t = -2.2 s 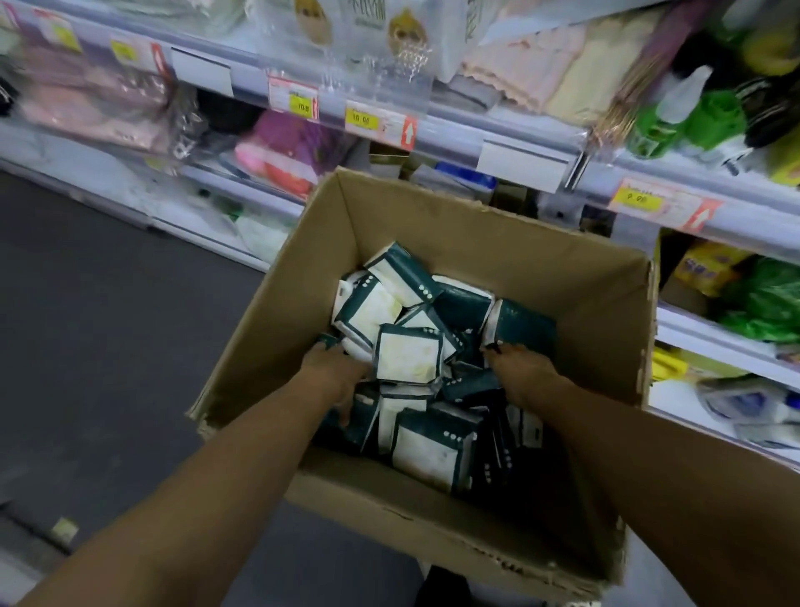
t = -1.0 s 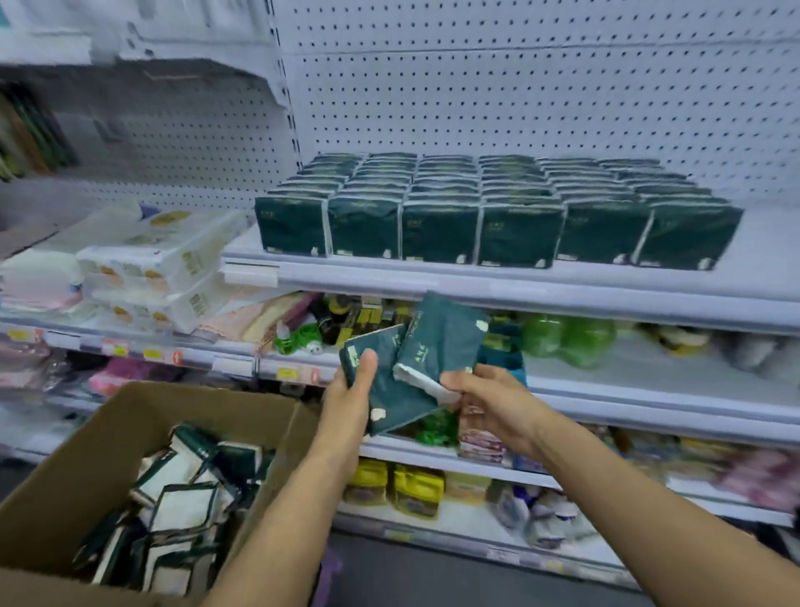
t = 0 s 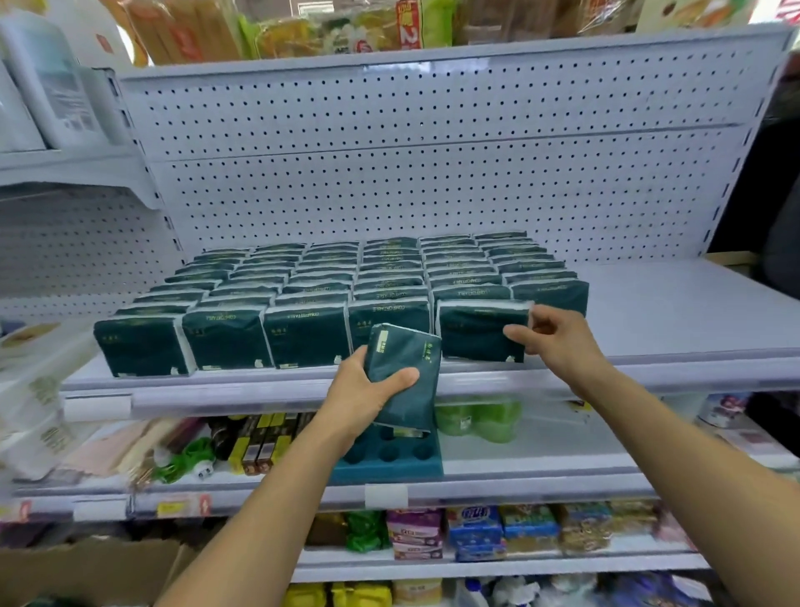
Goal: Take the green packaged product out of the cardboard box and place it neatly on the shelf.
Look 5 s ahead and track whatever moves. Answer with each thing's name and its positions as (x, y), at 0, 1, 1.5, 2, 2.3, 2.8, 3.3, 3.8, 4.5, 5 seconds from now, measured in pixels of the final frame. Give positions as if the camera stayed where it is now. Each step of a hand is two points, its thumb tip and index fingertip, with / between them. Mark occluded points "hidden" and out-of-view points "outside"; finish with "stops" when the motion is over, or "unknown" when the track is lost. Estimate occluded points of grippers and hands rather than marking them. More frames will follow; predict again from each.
green tissue pack: (404, 375) (543, 306) (554, 319) (547, 320) (557, 318) stops
left hand: (418, 370)/(402, 352) (471, 298)/(454, 280) (480, 329)/(476, 274) (478, 331)/(477, 277) (491, 336)/(474, 275) (279, 531)/(263, 466) outside outside outside outside
right hand: (505, 329)/(543, 341) (548, 317)/(558, 299) (569, 316)/(565, 276) (563, 311)/(559, 284) (553, 328)/(558, 282) (360, 511)/(365, 455) outside/(24, 559) outside outside outside

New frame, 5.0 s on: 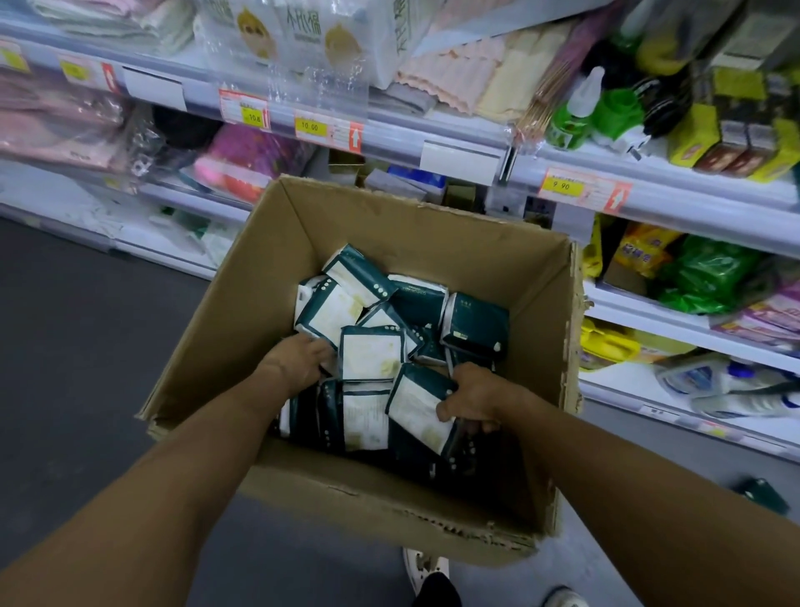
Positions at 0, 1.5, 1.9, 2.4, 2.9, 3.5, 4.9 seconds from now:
green tissue pack: (300, 400) outside hidden hidden hidden hidden hidden
left hand: (302, 374)/(321, 361) outside unknown

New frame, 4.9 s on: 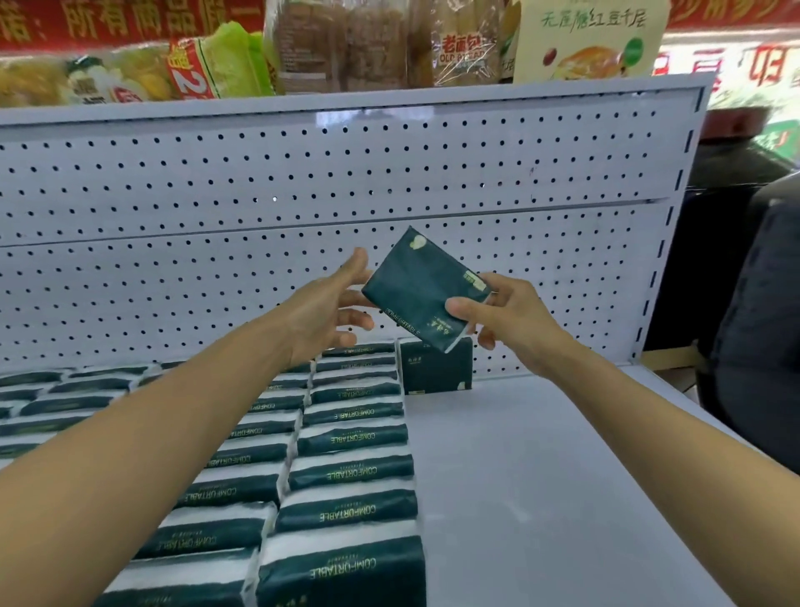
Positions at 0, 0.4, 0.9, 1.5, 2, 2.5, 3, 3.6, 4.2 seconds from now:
green tissue pack: (425, 288) (455, 314) (527, 357) (506, 357) stops
left hand: (364, 249)/(387, 286) (451, 283)/(446, 276) (435, 340)/(435, 319) (435, 343)/(431, 331) (438, 344)/(425, 273) outside unknown
right hand: (449, 302)/(452, 294) (464, 305)/(472, 260) (546, 365)/(548, 360) (526, 359)/(535, 348) (519, 364)/(536, 307) outside unknown

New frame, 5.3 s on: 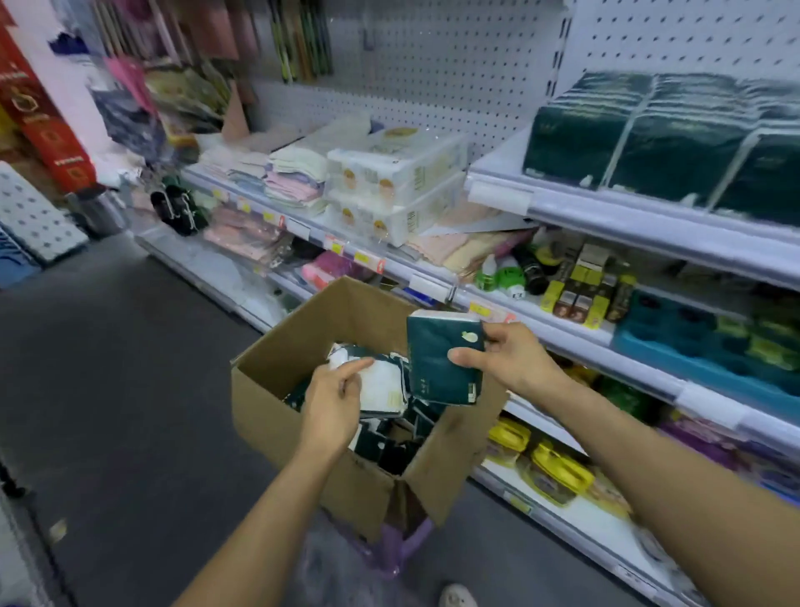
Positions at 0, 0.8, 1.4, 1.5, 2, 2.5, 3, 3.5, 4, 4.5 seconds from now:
green tissue pack: (445, 357) hidden hidden outside outside outside outside outside outside outside
green tissue pack: (376, 386) outside hidden hidden outside outside outside outside outside outside

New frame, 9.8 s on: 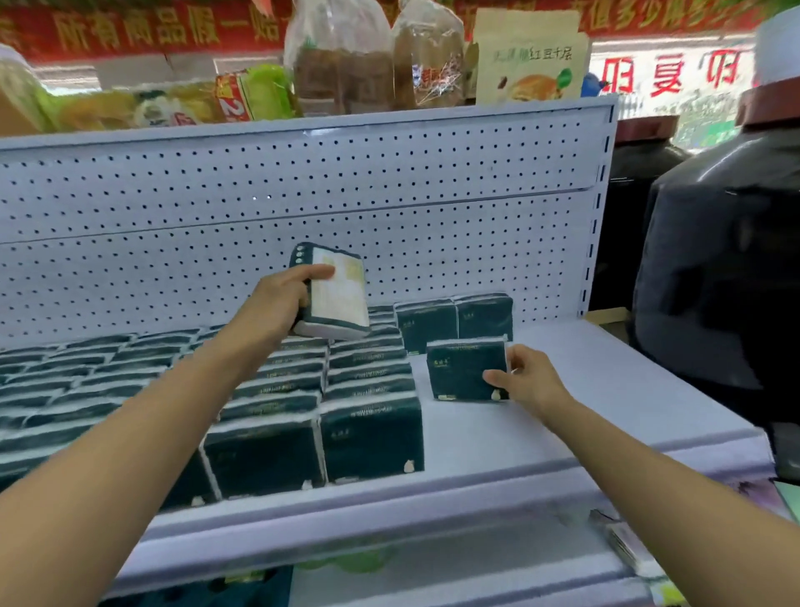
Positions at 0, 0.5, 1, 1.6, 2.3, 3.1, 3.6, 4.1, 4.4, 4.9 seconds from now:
green tissue pack: (468, 369) (433, 338) (424, 329) (424, 329) (424, 329) (434, 336) (431, 337) (431, 337) (431, 337) hidden
green tissue pack: (330, 292) (335, 273) (361, 280) (403, 281) (498, 308) (487, 326) (489, 324) (489, 324) (489, 324) hidden
left hand: (297, 295)/(335, 270) (313, 311)/(328, 256) (342, 311)/(347, 262) (375, 277)/(371, 272) (422, 285)/(412, 269) (432, 344)/(428, 300) (446, 310)/(444, 262) (371, 399)/(342, 339) outside/(119, 592) outside
right hand: (484, 372)/(497, 370) (450, 340)/(462, 333) (398, 316)/(413, 261) (441, 269)/(429, 281) (518, 300)/(520, 294) (494, 327)/(502, 286) (486, 307)/(502, 277) (459, 399)/(466, 343) outside/(303, 529) outside

